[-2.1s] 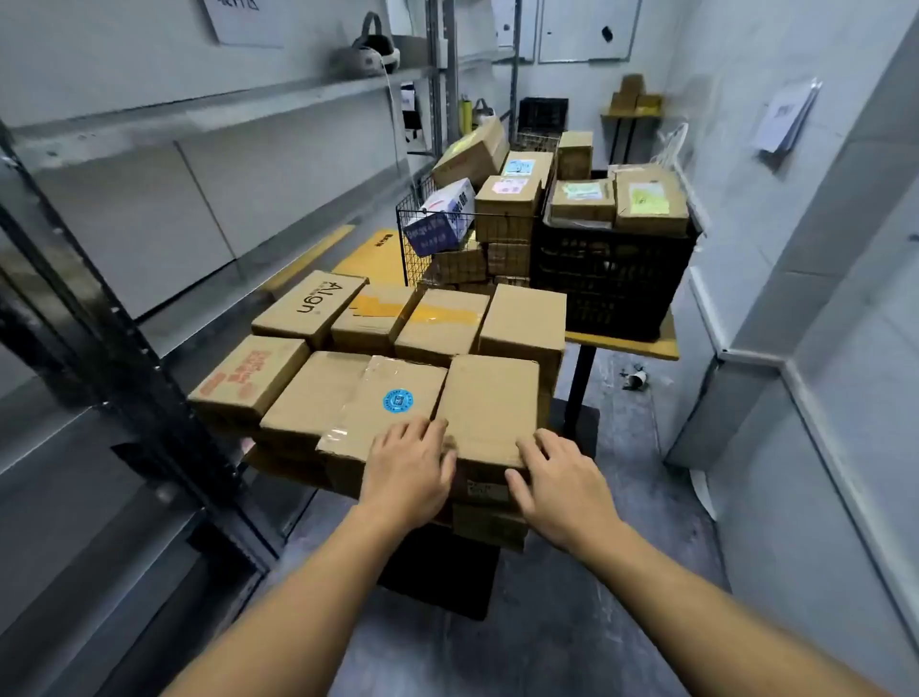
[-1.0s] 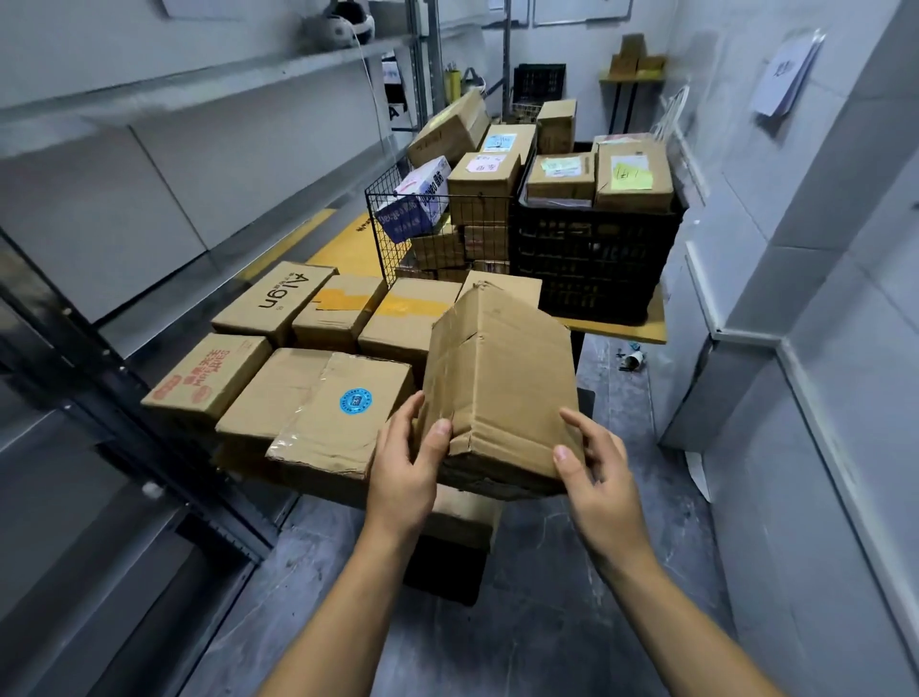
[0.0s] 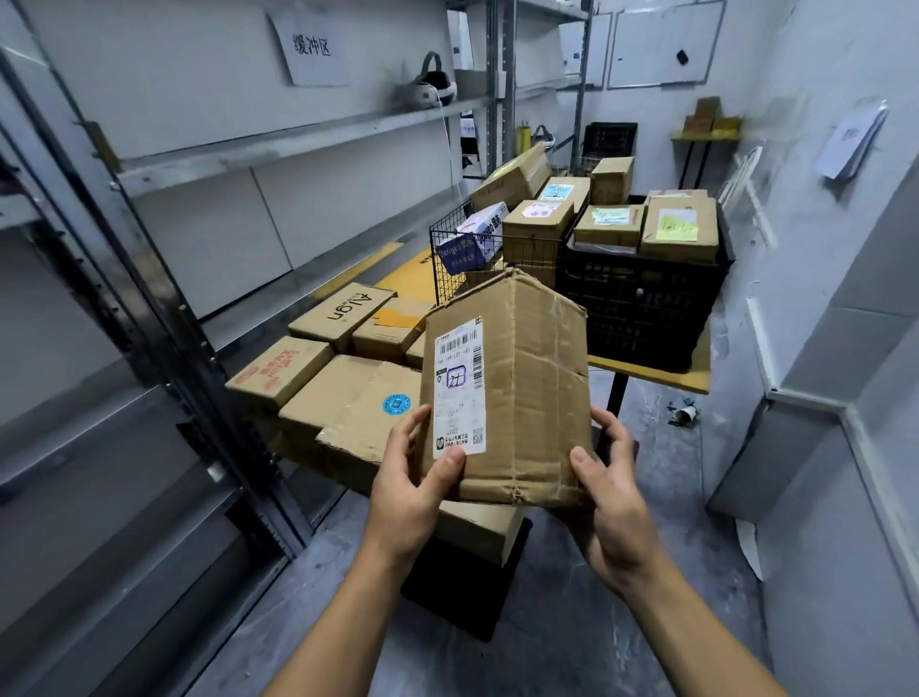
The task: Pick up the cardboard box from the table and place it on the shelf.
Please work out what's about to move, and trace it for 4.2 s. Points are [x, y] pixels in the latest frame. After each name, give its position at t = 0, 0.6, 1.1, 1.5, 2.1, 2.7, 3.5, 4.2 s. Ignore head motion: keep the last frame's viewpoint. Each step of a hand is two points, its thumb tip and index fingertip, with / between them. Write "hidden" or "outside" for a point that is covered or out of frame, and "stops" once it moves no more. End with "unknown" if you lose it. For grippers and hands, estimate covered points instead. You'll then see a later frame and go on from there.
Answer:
brown cardboard box with white shipping label: [505, 391] [333, 385] [57, 382] outside hidden hidden hidden hidden
left hand: [464, 451]/[434, 405] [320, 461]/[274, 411] [53, 488]/outside outside unknown
right hand: [567, 451]/[583, 408] [384, 455]/[416, 383] [132, 447]/[190, 360] outside outside unknown

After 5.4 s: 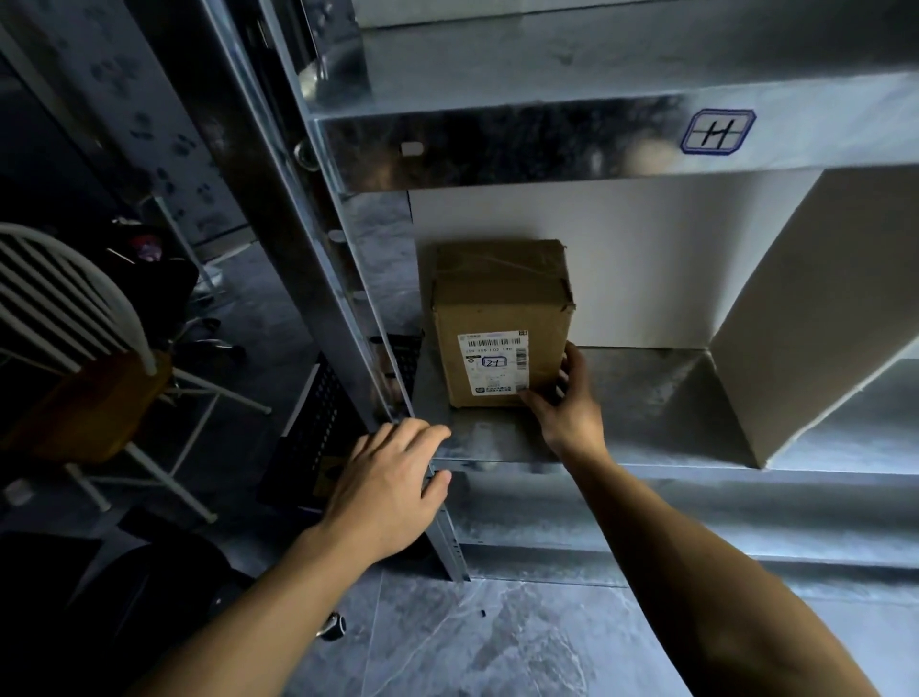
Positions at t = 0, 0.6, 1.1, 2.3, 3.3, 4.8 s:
left hand: [447, 467]/[446, 427] [513, 464]/[515, 419] outside unknown
right hand: [521, 390]/[557, 339] [619, 460]/[634, 427] outside unknown

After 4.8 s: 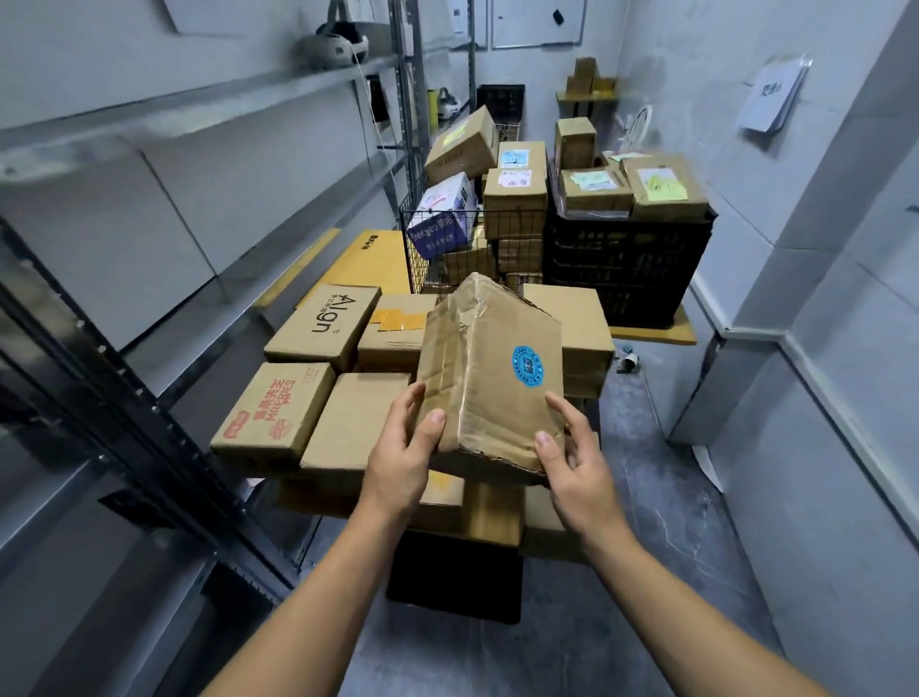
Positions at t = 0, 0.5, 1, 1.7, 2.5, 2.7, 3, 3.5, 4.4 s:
taped cardboard box with round blue sticker: [491, 381] [474, 369] [419, 386] outside hidden hidden hidden hidden hidden
left hand: [443, 412]/[430, 381] [459, 427]/[426, 373] [371, 434]/[351, 403] outside unknown
right hand: [538, 433]/[542, 393] [497, 410]/[519, 368] [483, 418]/[488, 383] outside unknown

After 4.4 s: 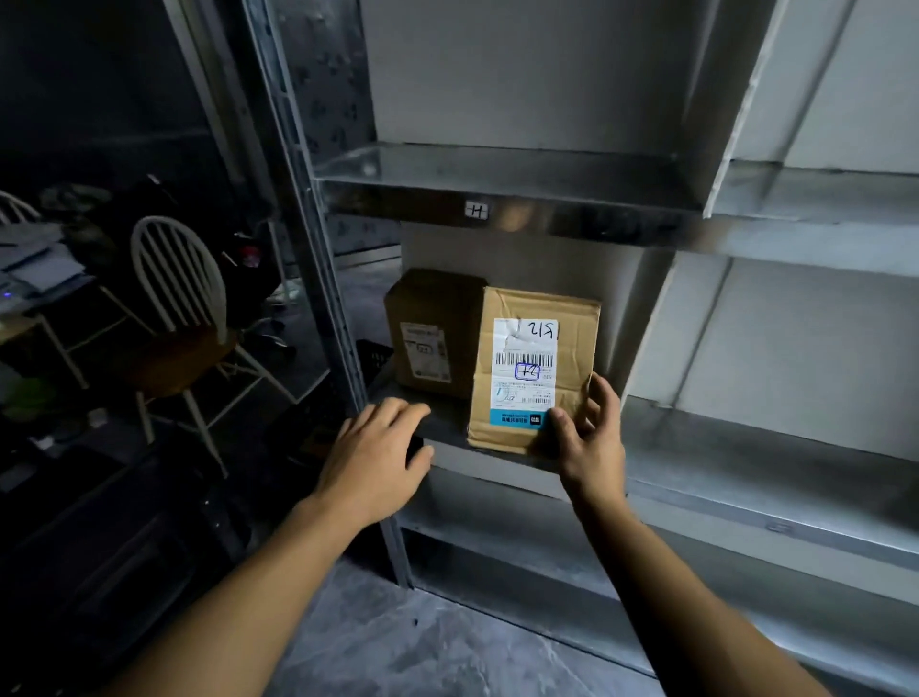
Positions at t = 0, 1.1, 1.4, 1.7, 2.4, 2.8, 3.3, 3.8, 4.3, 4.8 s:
taped cardboard box with round blue sticker: [533, 374] [540, 338] [541, 341] [539, 345] [517, 354] [517, 354] hidden hidden hidden hidden
left hand: [429, 443]/[426, 405] [455, 376]/[458, 350] [453, 375]/[457, 350] [446, 375]/[452, 348] [463, 443]/[479, 411] [618, 561]/[644, 522] outside unknown
right hand: [553, 408]/[589, 373] [550, 381]/[577, 352] [551, 385]/[581, 359] [549, 388]/[580, 364] [537, 493]/[560, 479] [688, 645]/[728, 637] unknown

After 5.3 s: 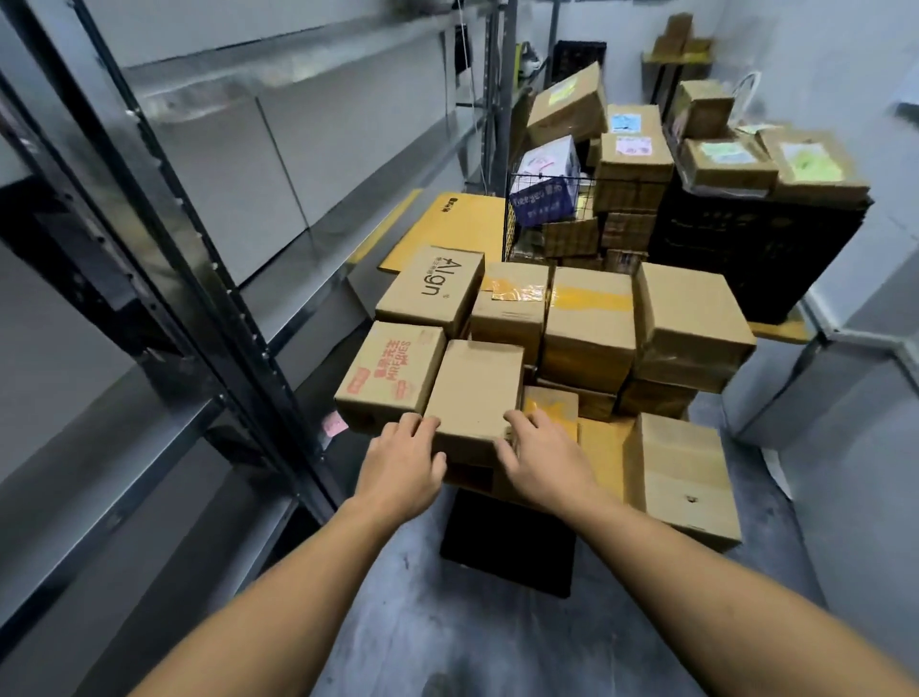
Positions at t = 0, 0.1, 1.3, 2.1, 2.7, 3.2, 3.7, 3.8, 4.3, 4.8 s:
small cardboard box with blue-and-white label: [475, 395] [475, 395] [525, 339] [535, 325] [412, 376] outside hidden hidden hidden hidden
left hand: [443, 448]/[436, 416] [446, 445]/[438, 414] [491, 390]/[479, 360] [516, 388]/[488, 353] [414, 461]/[361, 416] outside unknown
right hand: [495, 437]/[504, 412] [491, 425]/[500, 402] [583, 388]/[578, 350] [599, 363]/[572, 345] [480, 404]/[475, 354] outside unknown

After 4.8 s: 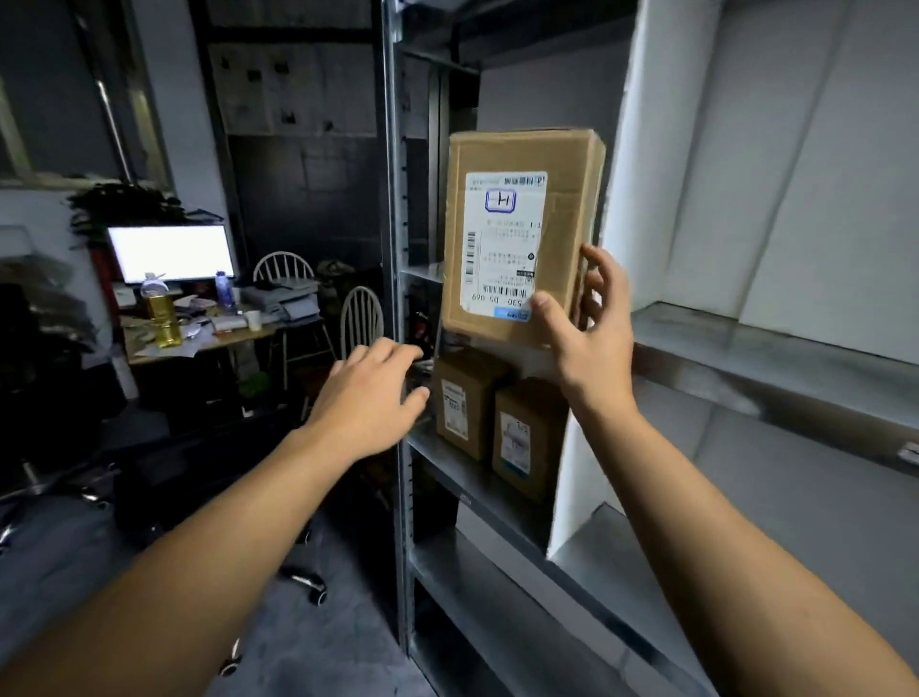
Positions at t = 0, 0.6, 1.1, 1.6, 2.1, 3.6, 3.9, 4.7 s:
small cardboard box with blue-and-white label: [520, 237] [445, 201] [433, 211] [440, 215] [432, 213] hidden hidden hidden
left hand: [426, 382]/[419, 343] [411, 277]/[417, 254] [409, 275]/[419, 253] [402, 273]/[412, 252] [451, 290]/[462, 268] unknown
right hand: [539, 293]/[582, 246] [473, 229]/[508, 199] [470, 246]/[494, 208] [482, 250]/[506, 213] [512, 273]/[534, 252] unknown

